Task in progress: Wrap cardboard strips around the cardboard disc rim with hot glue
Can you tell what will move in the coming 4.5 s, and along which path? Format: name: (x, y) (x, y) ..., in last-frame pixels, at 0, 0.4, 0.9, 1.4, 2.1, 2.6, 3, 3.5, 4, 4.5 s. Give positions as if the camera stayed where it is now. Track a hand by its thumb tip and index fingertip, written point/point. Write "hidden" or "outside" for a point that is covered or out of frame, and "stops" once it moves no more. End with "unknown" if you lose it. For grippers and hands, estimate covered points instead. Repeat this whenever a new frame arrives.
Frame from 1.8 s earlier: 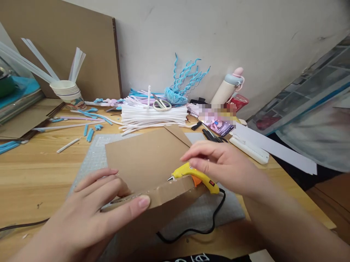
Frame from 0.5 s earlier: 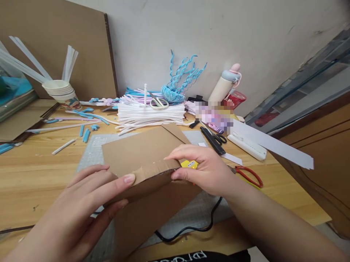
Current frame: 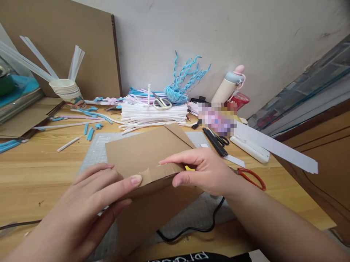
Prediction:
cardboard disc with rim strip: (147, 189) (146, 188) (146, 184) (146, 177) (137, 188) (146, 188) (153, 188) (143, 176) (140, 176) (136, 179)
left hand: (114, 190)/(141, 178) (114, 191)/(139, 179) (113, 188)/(140, 178) (116, 187)/(131, 164) (114, 193)/(93, 166) (133, 195)/(107, 146) (133, 177)/(131, 146) (123, 164)/(117, 144) (134, 176)/(107, 144) (137, 181)/(109, 146)
right hand: (167, 185)/(156, 168) (172, 215)/(155, 168) (196, 165)/(199, 165) (171, 172)/(168, 147) (173, 172)/(165, 166) unknown

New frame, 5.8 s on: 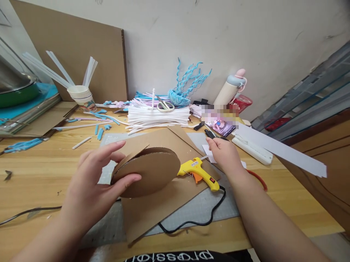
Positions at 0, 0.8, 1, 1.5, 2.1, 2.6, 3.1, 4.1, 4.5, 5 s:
cardboard disc with rim strip: hidden (145, 170) (143, 170) (153, 188) (141, 173) (141, 174) (141, 177) (141, 178) (138, 181) (141, 178)
yellow hot glue gun: (196, 169) (230, 150) (230, 154) (199, 168) (198, 175) (175, 161) (180, 159) (175, 164) (178, 166) (190, 174)
right hand: (205, 140)/(208, 136) (225, 164)/(227, 159) (230, 167)/(225, 159) (225, 176)/(198, 177) (196, 181)/(187, 184) (202, 157)/(188, 159) (192, 166)/(157, 166) (169, 177)/(148, 196) (162, 183)/(157, 206) (206, 186)/(192, 192)

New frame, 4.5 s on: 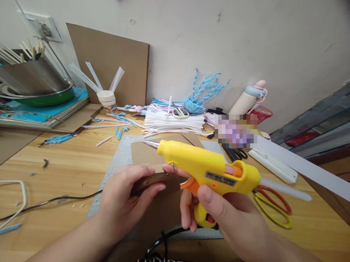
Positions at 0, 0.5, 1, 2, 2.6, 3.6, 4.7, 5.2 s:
cardboard disc with rim strip: (161, 181) (163, 179) (177, 192) (171, 190) (174, 186) (168, 180) (161, 177) (163, 178)
yellow hot glue gun: (212, 171) (237, 183) (236, 175) (186, 160) (209, 144) (253, 165) (244, 203) (245, 198)
left hand: (158, 185)/(153, 172) (157, 183)/(148, 172) (169, 197)/(165, 197) (172, 195)/(170, 194) (166, 192)/(164, 187) (157, 187)/(155, 178) (159, 184)/(155, 173) (159, 183)/(156, 173)
right hand: (196, 184)/(184, 207) (232, 195)/(215, 199) (193, 191)/(187, 172) (182, 185)/(179, 175) (185, 171)/(189, 175) (230, 177)/(223, 172) (232, 225)/(219, 211) (233, 221)/(219, 213)

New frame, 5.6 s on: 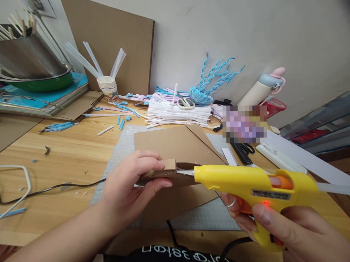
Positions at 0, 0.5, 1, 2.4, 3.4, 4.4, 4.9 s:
yellow hot glue gun: (260, 191) (241, 171) (241, 171) (265, 193) hidden (268, 189) (271, 190)
right hand: (249, 210)/(232, 210) (239, 174)/(233, 198) (241, 176)/(235, 201) (255, 207)/(233, 200) unknown

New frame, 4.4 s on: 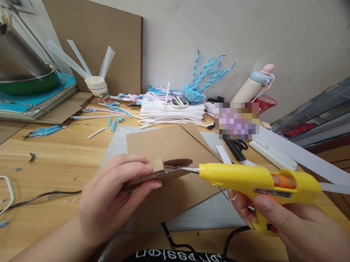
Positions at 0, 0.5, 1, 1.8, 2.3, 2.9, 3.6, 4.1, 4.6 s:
yellow hot glue gun: (260, 186) (262, 187) (256, 183) (246, 175) (250, 174) (254, 176) (260, 179) (266, 189) (227, 172)
right hand: (246, 195)/(232, 205) (247, 199)/(233, 198) unknown

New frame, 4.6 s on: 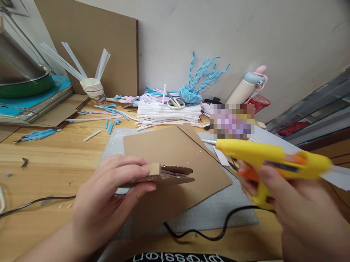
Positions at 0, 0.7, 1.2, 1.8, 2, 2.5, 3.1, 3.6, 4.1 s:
cardboard disc with rim strip: (159, 174) (166, 173) (175, 174) (179, 184) (179, 188) (178, 186) (178, 184) (176, 184) (175, 187)
yellow hot glue gun: (223, 173) (190, 157) stops
left hand: (145, 180)/(148, 173) (138, 173)/(148, 165) (136, 170)/(154, 158) (141, 177)/(148, 177) (140, 178)/(147, 183) (136, 180)/(159, 175) (136, 186)/(164, 173) (135, 188)/(161, 179) (147, 226)/(169, 182)

